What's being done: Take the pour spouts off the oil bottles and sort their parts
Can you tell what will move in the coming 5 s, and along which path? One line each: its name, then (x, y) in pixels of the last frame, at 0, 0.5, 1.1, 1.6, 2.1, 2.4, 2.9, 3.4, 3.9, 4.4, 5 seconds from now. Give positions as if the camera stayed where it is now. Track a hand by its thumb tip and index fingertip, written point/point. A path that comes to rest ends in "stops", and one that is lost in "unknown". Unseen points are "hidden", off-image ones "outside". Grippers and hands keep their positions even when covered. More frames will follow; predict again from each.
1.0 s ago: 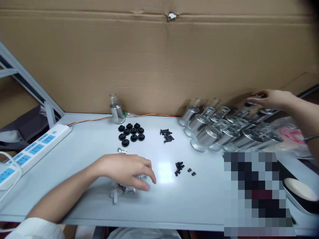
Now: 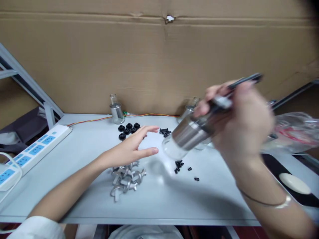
glass oil bottle with steel sleeve: (192, 135) (155, 152) (155, 156) (158, 156) (159, 155) (157, 158) (159, 157) (159, 158) (160, 155) (159, 157) (134, 102)
silver pour spout with black stopper: (204, 121) (159, 141) (160, 144) (163, 140) (164, 140) (163, 146) (165, 141) (169, 139) (210, 150) (187, 202) (184, 198)
black spout lever: (209, 115) (162, 135) (162, 139) (166, 133) (166, 132) (166, 140) (168, 129) (173, 126) (223, 145) (187, 200) (185, 196)
left hand: (158, 152)/(159, 131) (159, 166)/(164, 146) (157, 169)/(162, 158) (160, 171)/(158, 162) (161, 170)/(159, 160) (160, 172)/(164, 159) (162, 172)/(160, 161) (162, 173)/(166, 158) (166, 175)/(166, 149) (168, 155)/(168, 144) (138, 92)/(135, 83)

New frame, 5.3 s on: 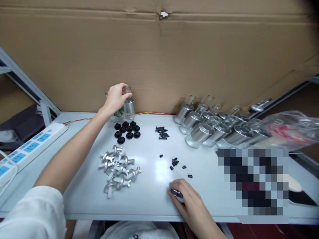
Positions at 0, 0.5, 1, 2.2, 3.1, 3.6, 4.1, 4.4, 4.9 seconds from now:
silver pour spout with black stopper: (177, 195) (177, 195) (177, 195) (179, 194) (172, 142) (172, 148) (165, 149) (157, 148) (147, 139)
black spout lever: (176, 193) (177, 192) (176, 193) (177, 191) (171, 137) (170, 143) (163, 144) (157, 141) (149, 138)
left hand: (131, 95)/(129, 89) (128, 98)/(128, 92) (128, 98)/(128, 93) (135, 130)/(137, 127) (158, 156)/(163, 157) (155, 153)/(155, 159) (164, 149)/(166, 143) (158, 143)/(157, 145) (148, 141)/(148, 141)
right hand: (172, 191)/(171, 194) (172, 191)/(171, 194) (172, 191)/(171, 195) (172, 190)/(171, 192) (167, 147)/(166, 146) (167, 152)/(169, 151) (162, 154)/(158, 145) (163, 157)/(160, 144) (174, 153)/(167, 153)

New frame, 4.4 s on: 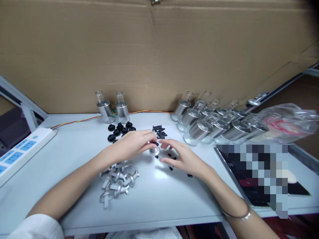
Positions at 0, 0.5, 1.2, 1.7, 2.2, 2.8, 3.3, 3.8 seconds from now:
silver pour spout with black stopper: (155, 150) (144, 141) (151, 147) (152, 157) (154, 161) (157, 154) (146, 149) (141, 143)
black spout lever: (155, 143) (146, 139) (154, 145) (155, 156) (158, 158) (168, 143) (166, 137) (165, 139)
left hand: (156, 145)/(155, 147) (145, 143)/(145, 143) (157, 148)/(155, 145) (156, 162)/(162, 151) (156, 165)/(157, 162) (156, 154)/(151, 156) (149, 156)/(142, 154) (145, 150)/(137, 149)
right hand: (161, 159)/(158, 145) (172, 153)/(165, 153) (165, 153)/(166, 151) (162, 159)/(165, 162) (160, 159)/(157, 158) (170, 135)/(164, 144) (168, 139)/(167, 138) (171, 140)/(167, 141)

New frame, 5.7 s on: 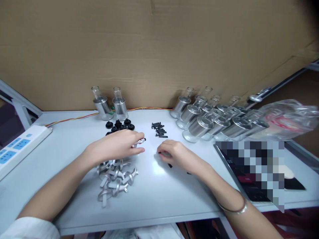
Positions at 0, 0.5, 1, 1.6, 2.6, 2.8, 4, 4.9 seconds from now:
silver pour spout with black stopper: (140, 141) (140, 142) (141, 142) (141, 144) (142, 147) (142, 147) (150, 158) (148, 156)
small black cap: (159, 153) (176, 152) hidden hidden hidden hidden hidden hidden
left hand: (145, 148)/(137, 148) (144, 148)/(136, 148) (144, 149)/(137, 148) (144, 151)/(137, 150) (145, 155)/(138, 153) (145, 155)/(138, 153) (151, 162)/(147, 165) (151, 160)/(145, 162)
right hand: (162, 153)/(159, 155) (179, 151)/(174, 155) (176, 157)/(171, 160) (181, 151)/(178, 152) (179, 160)/(176, 160) (187, 160)/(186, 161) (186, 166)/(183, 166) (197, 169)/(192, 169)

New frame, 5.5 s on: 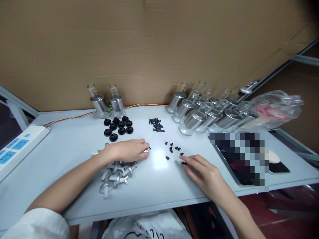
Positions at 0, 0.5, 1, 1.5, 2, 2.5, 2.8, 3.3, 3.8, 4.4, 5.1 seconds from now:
silver pour spout with black stopper: (147, 150) (147, 152) (147, 152) (147, 152) (147, 152) (147, 152) (147, 148) (159, 141) (167, 143) (170, 144) (170, 151)
left hand: (149, 154)/(145, 155) (149, 155)/(146, 155) (149, 155)/(146, 155) (149, 155)/(146, 155) (149, 155)/(146, 155) (149, 156)/(146, 155) (146, 150)/(145, 154) (160, 143)/(165, 142) (166, 145)/(171, 145) (170, 149)/(175, 149) (170, 157)/(176, 156)
right hand: (186, 165)/(180, 162) (176, 154)/(174, 154) (171, 157)/(170, 159) (174, 153)/(176, 153) (185, 153)/(184, 156) (194, 151)/(190, 152) (189, 169)/(187, 166) (188, 165)/(184, 162) (183, 164)/(179, 164) (185, 155)/(180, 153) (189, 162)/(185, 160)

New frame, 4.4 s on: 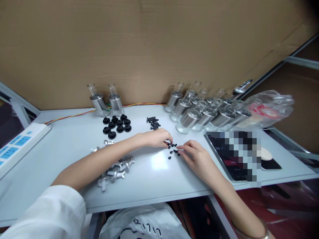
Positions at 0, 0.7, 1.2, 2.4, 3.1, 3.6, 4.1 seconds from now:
silver pour spout with black stopper: (167, 142) (167, 148) (168, 148) (162, 147) (150, 132) (143, 129) (144, 133)
left hand: (167, 146)/(172, 146) (166, 154)/(172, 153) (166, 154)/(172, 154) (163, 159)/(170, 146) (154, 135)/(150, 132) (144, 130)/(143, 134) (146, 138)/(146, 133)
right hand: (180, 152)/(176, 150) (184, 158)/(180, 156) (177, 159)/(174, 156) (179, 148)/(170, 146) (157, 126)/(160, 138) (164, 132)/(163, 134) (165, 146)/(163, 147)

